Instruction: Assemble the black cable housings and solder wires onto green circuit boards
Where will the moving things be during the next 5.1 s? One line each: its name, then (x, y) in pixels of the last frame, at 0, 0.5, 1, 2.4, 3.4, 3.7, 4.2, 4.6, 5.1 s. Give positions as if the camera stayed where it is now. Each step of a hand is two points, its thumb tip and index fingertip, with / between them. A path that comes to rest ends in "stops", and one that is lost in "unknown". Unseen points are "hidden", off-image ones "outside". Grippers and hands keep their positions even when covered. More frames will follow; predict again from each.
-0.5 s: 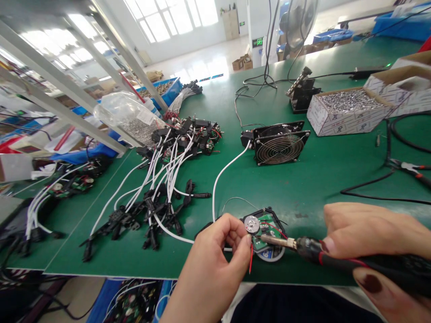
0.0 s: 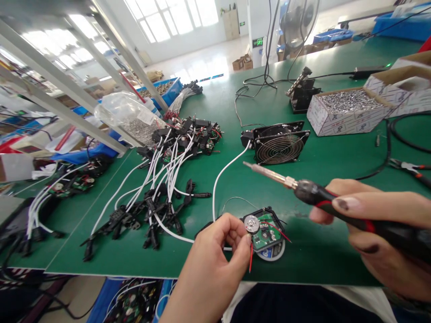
black and red soldering iron: (340, 206) (293, 223) (288, 224) (311, 226) (356, 253) (356, 253) (353, 255) (364, 249) (288, 226)
left hand: (247, 234)/(248, 249) (240, 235)/(244, 245) (240, 236)/(247, 241) (240, 234)/(241, 243) (241, 236)/(239, 243) (240, 236)/(239, 243) (241, 237)/(240, 244) (241, 237)/(240, 245) (241, 237)/(234, 236)
right hand: (351, 239)/(334, 214) (276, 244)/(268, 218) (272, 246)/(264, 219) (287, 233)/(274, 219) (352, 256)/(328, 259) (357, 254)/(336, 264) (331, 249)/(339, 265) (359, 244)/(348, 253) (283, 246)/(266, 222)

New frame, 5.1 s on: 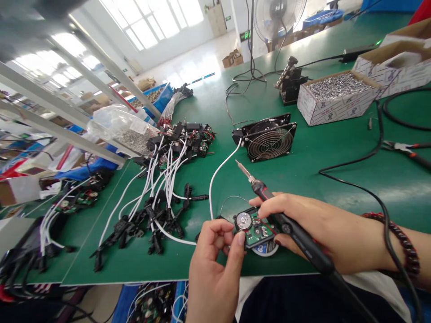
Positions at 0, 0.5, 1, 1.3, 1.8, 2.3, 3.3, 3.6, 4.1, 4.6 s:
black and red soldering iron: (283, 221) (283, 225) (280, 223) (278, 225) (275, 225) (273, 230) (326, 247) (363, 260) (359, 258) (371, 252)
circuit board in black housing with white cable: (254, 228) (255, 232) (258, 240) (256, 243) (255, 243) (256, 245) stops
left hand: (239, 235)/(234, 235) (237, 234)/(234, 222) (236, 235)/(243, 232) (235, 257)/(243, 262) (230, 256)/(240, 260) (243, 247)/(259, 243) (246, 248)/(262, 250) stops
right hand: (280, 240)/(260, 218) (274, 281)/(265, 239) (280, 254)/(263, 229) (278, 261)/(261, 231) (274, 262)/(257, 231) (271, 262)/(255, 236) unknown

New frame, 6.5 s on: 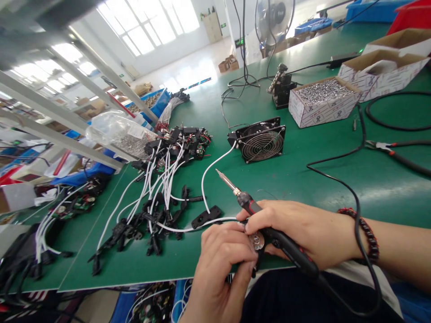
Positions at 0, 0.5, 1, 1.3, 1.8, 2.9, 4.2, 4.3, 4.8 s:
black and red soldering iron: (269, 229) (269, 230) (270, 230) (269, 229) (277, 229) hidden (357, 256) (348, 259) hidden
left hand: (248, 258)/(258, 264) (246, 272)/(262, 290) (248, 269)/(261, 289) (242, 254)/(248, 260) (237, 258)/(257, 261) (240, 256)/(255, 259) stops

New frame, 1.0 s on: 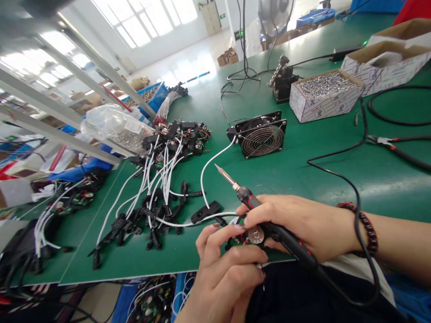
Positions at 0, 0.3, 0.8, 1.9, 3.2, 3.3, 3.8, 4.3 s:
black and red soldering iron: (269, 224) (268, 223) (277, 223) hidden (359, 249) (349, 253) hidden hidden
left hand: (247, 262)/(260, 281) (241, 248)/(248, 254) (237, 252)/(256, 255) (240, 249)/(254, 253) (240, 249)/(255, 251) (241, 249)/(256, 251) (239, 249)/(254, 251) (241, 246)/(253, 248)

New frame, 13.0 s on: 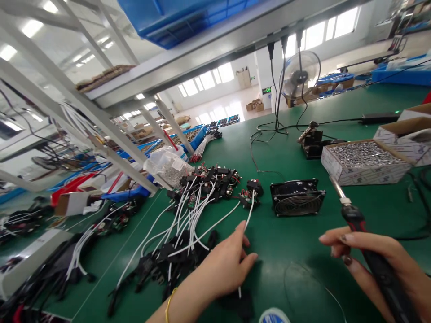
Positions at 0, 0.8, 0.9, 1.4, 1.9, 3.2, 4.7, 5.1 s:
black and red soldering iron: (369, 251) (350, 247) (349, 252) (339, 246) (348, 253) (349, 322) (347, 279) (350, 283)
circuit board in black housing with white cable: hidden hidden hidden (182, 186) hidden outside (304, 292) (299, 292)
left hand: (249, 255)/(249, 225) (221, 252)/(222, 233) (239, 276)/(241, 256) (200, 186)/(196, 182) unknown
right hand: (347, 257)/(338, 240) (331, 248)/(320, 235) (330, 251)/(319, 237) (325, 252)/(314, 236) (330, 253)/(320, 239) outside outside/(329, 285) outside/(330, 287)

